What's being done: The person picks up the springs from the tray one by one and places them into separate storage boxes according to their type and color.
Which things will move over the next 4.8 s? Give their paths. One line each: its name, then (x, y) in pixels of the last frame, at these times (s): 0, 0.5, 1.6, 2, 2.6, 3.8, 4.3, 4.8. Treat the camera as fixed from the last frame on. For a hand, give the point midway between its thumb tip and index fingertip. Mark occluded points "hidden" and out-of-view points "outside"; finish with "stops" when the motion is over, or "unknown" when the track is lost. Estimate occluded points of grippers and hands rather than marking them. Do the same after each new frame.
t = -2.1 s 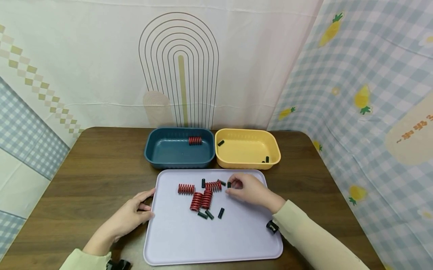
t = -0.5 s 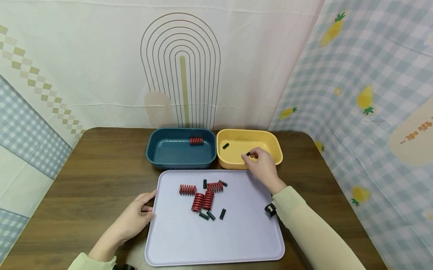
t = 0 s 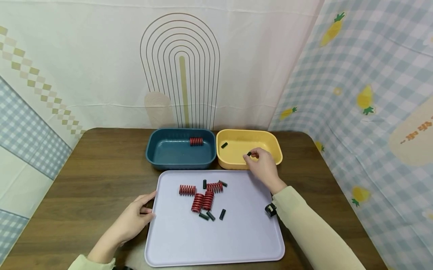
small dark green spring: (249, 154) (251, 153) hidden hidden (253, 162) stops
right hand: (248, 155) (250, 154) (249, 154) (242, 160) (228, 172) (218, 186) stops

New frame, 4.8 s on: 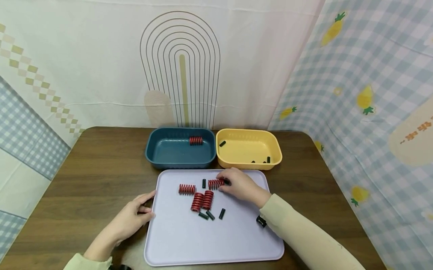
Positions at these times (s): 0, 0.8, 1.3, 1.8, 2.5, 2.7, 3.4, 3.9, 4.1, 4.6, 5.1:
large red spring: (216, 184) (218, 184) (218, 177) (210, 162) (196, 154) (196, 154) (202, 154) (201, 147) stops
right hand: (219, 183) (218, 185) (218, 178) (210, 163) (197, 153) (196, 153) (197, 155) (203, 159) (209, 166) (220, 177) (224, 182)

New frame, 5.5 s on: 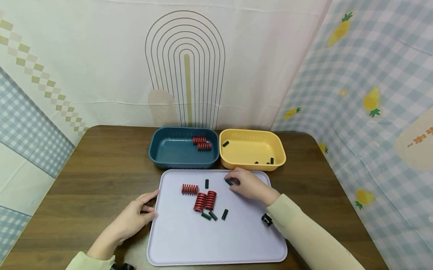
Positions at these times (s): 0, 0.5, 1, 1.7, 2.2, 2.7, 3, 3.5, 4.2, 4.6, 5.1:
small dark green spring: (229, 182) (229, 181) (229, 181) (230, 178) (239, 162) (252, 155) (254, 154) (254, 154) hidden hidden (247, 161)
right hand: (228, 183) (228, 183) (228, 184) (229, 180) (238, 165) (251, 155) (252, 154) (252, 155) (249, 157) (238, 169) (226, 197)

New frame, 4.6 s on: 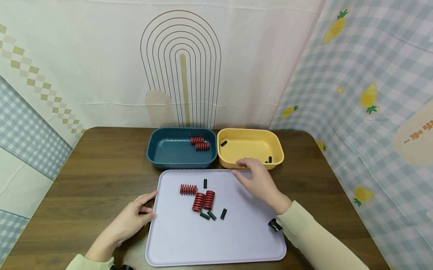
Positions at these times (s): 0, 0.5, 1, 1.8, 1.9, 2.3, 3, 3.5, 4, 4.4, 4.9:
small dark green spring: (223, 214) (223, 214) (223, 214) (224, 212) (225, 212) (224, 211) (235, 176) (253, 158) (258, 157) (260, 153) (263, 148)
right hand: (236, 168) (224, 197) (224, 211) (224, 214) (224, 214) (224, 213) (234, 177) (253, 159) stops

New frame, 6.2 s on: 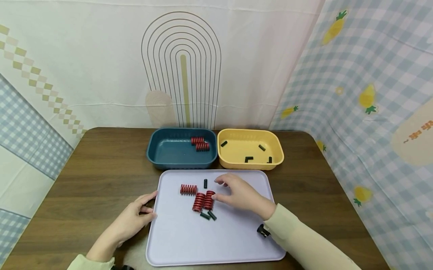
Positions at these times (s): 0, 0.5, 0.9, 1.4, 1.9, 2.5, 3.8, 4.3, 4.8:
large red spring: (209, 200) (209, 199) (209, 199) (209, 199) (210, 192) (203, 166) (196, 155) stops
right hand: (215, 189) (209, 199) (209, 199) (209, 200) (209, 193) (204, 165) (197, 156) (201, 153) (213, 190)

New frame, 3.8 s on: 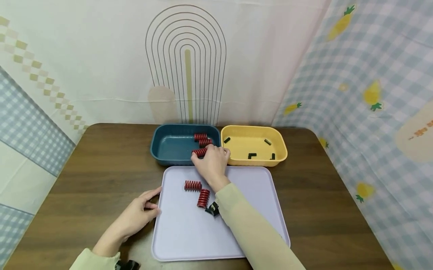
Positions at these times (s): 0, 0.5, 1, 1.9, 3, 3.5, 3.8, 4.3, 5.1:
small dark green spring: (220, 210) (220, 210) (220, 210) (219, 208) (219, 204) (225, 197) (226, 193) (234, 177) (242, 157)
right hand: (201, 153) (206, 150) (218, 187) (219, 205) (219, 205) (224, 197) (225, 194) (234, 178) (241, 156)

